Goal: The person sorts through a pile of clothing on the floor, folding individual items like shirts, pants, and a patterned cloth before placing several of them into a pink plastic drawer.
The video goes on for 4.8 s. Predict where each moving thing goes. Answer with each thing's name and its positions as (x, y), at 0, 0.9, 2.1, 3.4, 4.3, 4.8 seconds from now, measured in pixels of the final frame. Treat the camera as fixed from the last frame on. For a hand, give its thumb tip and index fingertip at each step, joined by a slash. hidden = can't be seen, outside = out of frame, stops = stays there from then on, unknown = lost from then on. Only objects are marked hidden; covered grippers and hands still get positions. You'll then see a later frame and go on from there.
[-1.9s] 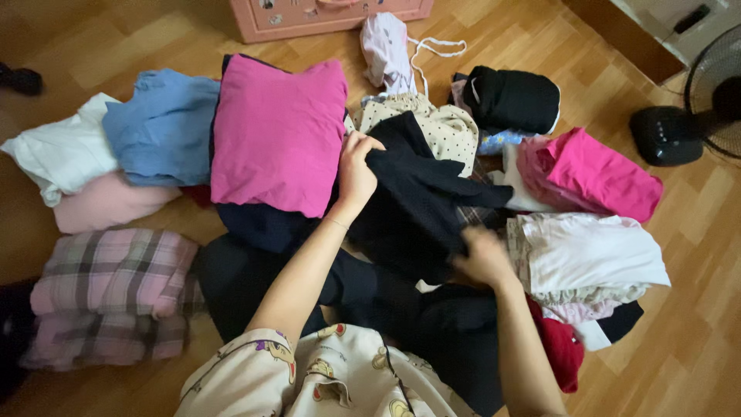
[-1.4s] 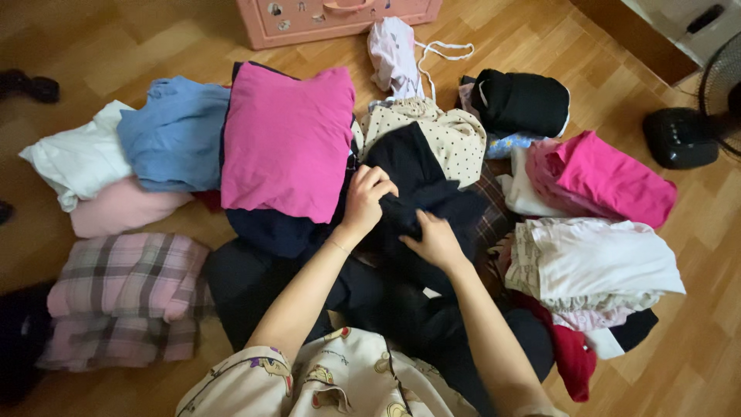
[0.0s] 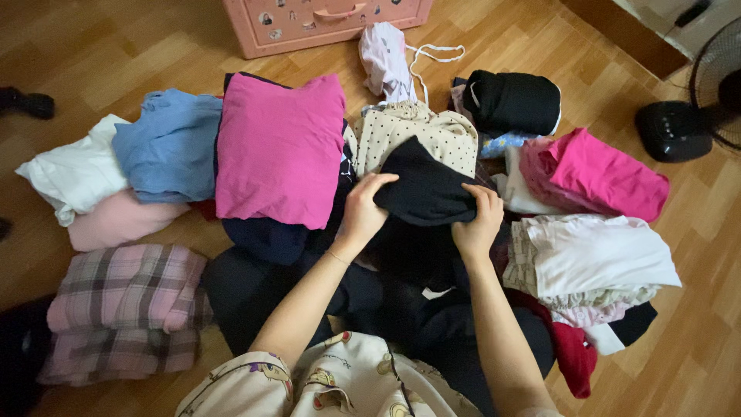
black garment: (424, 195) (427, 235) (453, 222) (443, 238) (467, 190) (415, 128)
left hand: (387, 199)/(394, 174) (427, 205)/(436, 202) (386, 141)/(399, 116) (423, 231)/(400, 210) (425, 167)/(431, 133) (411, 170)/(417, 144)
right hand: (464, 217)/(466, 188) (458, 198)/(466, 156) (500, 140)/(510, 132) (455, 236)/(489, 244) (478, 184)/(452, 176) (436, 158)/(457, 166)

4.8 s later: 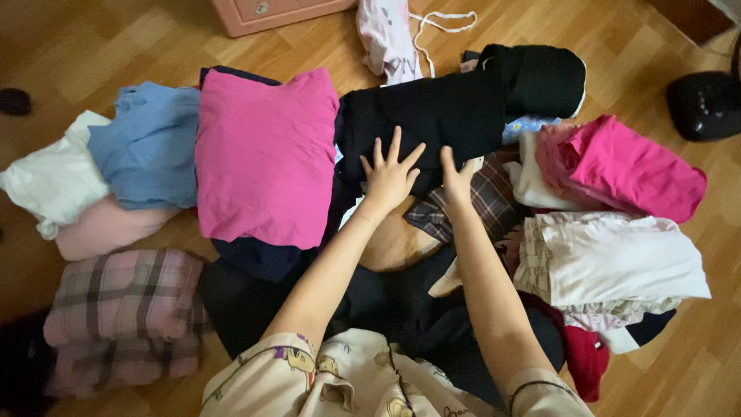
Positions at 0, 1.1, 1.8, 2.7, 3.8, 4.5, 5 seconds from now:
black garment: (423, 125) (386, 130) stops
grey and red plaid cloth: (469, 203) (471, 215) (491, 205) (428, 233) (474, 168) (492, 142) (472, 77)
left hand: (418, 172)/(426, 143) (431, 206)/(435, 190) (445, 221)/(453, 212) (397, 231)/(409, 226) (464, 143)/(472, 146) (414, 156)/(403, 116) (341, 132)/(329, 92)
right hand: (446, 153)/(469, 159) (488, 219)/(482, 215) (515, 254)/(515, 224) (601, 254)/(583, 251) (578, 180)/(540, 157) (535, 162)/(517, 151) (512, 103)/(493, 94)

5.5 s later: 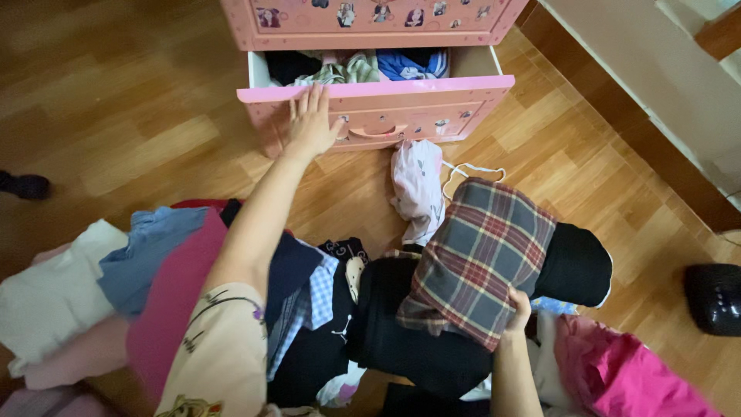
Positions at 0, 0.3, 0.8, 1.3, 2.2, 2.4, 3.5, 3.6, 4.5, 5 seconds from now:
grey and red plaid cloth: (477, 261) (472, 268) (477, 260) (435, 184) (310, 108) (315, 107) (321, 123) stops
pink plastic drawer: (377, 116) (374, 124) (380, 154) (375, 169) stops
navy garment: (289, 264) (289, 264) (289, 264) (289, 264) (289, 264) (289, 264) (289, 264) (289, 264) (194, 298) (200, 293)
left hand: (344, 119)/(325, 82) (343, 124)/(336, 100) (339, 152)/(337, 124) (396, 156)/(404, 159) (346, 117)/(334, 99) (326, 100)/(317, 114) (524, 363)/(528, 345) (503, 363)/(508, 344) (266, 357)/(229, 324) (268, 345)/(268, 322)
right hand: (513, 290)/(496, 276) (504, 290)/(492, 283) (506, 289)/(491, 278) (463, 214)/(447, 202) (439, 236)/(437, 223) (439, 233)/(437, 220) (550, 355)/(556, 336) (553, 368)/(558, 348) (422, 361)/(423, 340) (439, 368)/(440, 350)

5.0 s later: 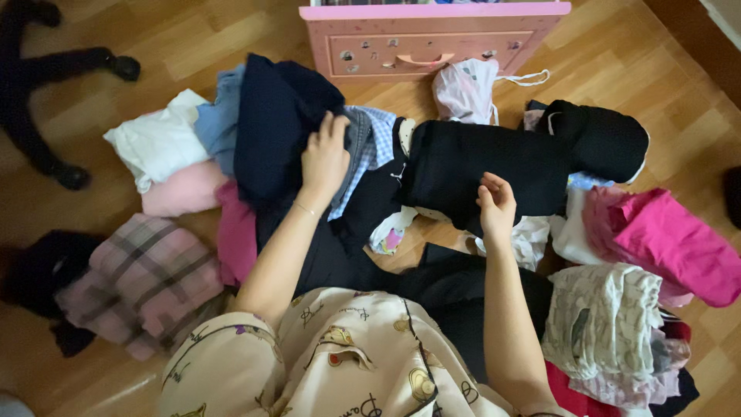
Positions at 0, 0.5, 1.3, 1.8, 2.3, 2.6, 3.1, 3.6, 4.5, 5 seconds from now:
black garment: (486, 168) (496, 171) (489, 194) (536, 169) (508, 150) (494, 85) outside outside outside outside
pink plastic drawer: (428, 44) (428, 44) (428, 44) (428, 44) (428, 44) (428, 44) (428, 44) (428, 44) (432, 40) (435, 28)
navy garment: (278, 127) (246, 109) stops
left hand: (340, 149)/(343, 122) (474, 164)/(473, 124) (490, 190)/(479, 150) (518, 153)/(523, 121) (491, 107)/(487, 92) (482, 30)/(470, 15) outside outside (480, 4)/(465, 17) (466, 35)/(467, 3)
right hand: (482, 188)/(484, 175) (532, 190)/(539, 178) (518, 202)/(535, 200) (623, 183)/(620, 161) (552, 158)/(540, 147) (537, 97)/(523, 88) outside outside outside/(518, 8) outside/(520, 15)

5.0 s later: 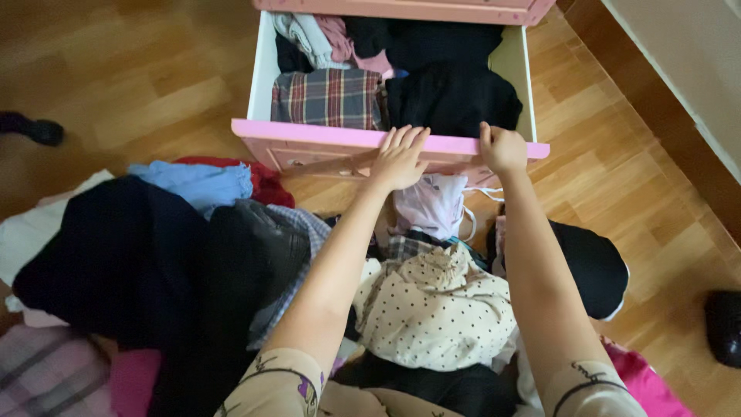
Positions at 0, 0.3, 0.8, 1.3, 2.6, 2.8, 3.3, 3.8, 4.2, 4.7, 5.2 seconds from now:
pink plastic drawer: (388, 153) (386, 168) (377, 175) stops
cream polka-dot garment: (435, 310) (435, 310) (441, 293) (438, 331) (446, 304) (439, 300) (440, 327) stops
left hand: (425, 161)/(427, 127) (418, 183)/(426, 139) (454, 250)/(433, 202) (448, 356)/(433, 324) (444, 272)/(441, 266) (443, 270)/(429, 237) (550, 399)/(557, 375) outside outside outside outside
right hand: (483, 120)/(487, 136) (477, 140)/(483, 154) (481, 219)/(493, 204) (487, 339)/(503, 317) (469, 317)/(458, 301) (456, 326)/(456, 317) outside outside outside outside outside

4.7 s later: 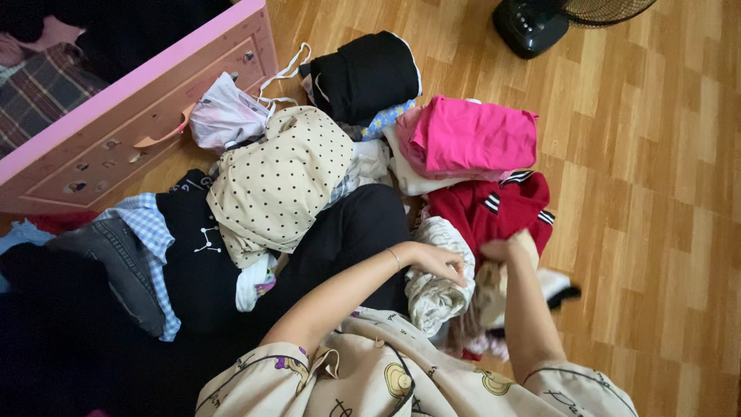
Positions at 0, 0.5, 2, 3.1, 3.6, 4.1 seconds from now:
red jacket with striped trim: (496, 211) (497, 210) (340, 156) (280, 181) (251, 179) (330, 174)
white patterned garment: (440, 278) (448, 280) (197, 321) stops
pale pink floral garment: (477, 338) (462, 340) hidden hidden hidden hidden
left hand: (460, 289)/(459, 277) (447, 279)/(452, 261) (214, 149)/(206, 130) (205, 157)/(201, 130) (112, 162)/(115, 127) (267, 193)/(268, 170)
right hand: (476, 257)/(496, 249) (501, 203)/(530, 223) (346, 117)/(371, 122) (350, 256)/(345, 236) (325, 168)/(323, 127) (465, 96)/(450, 83)

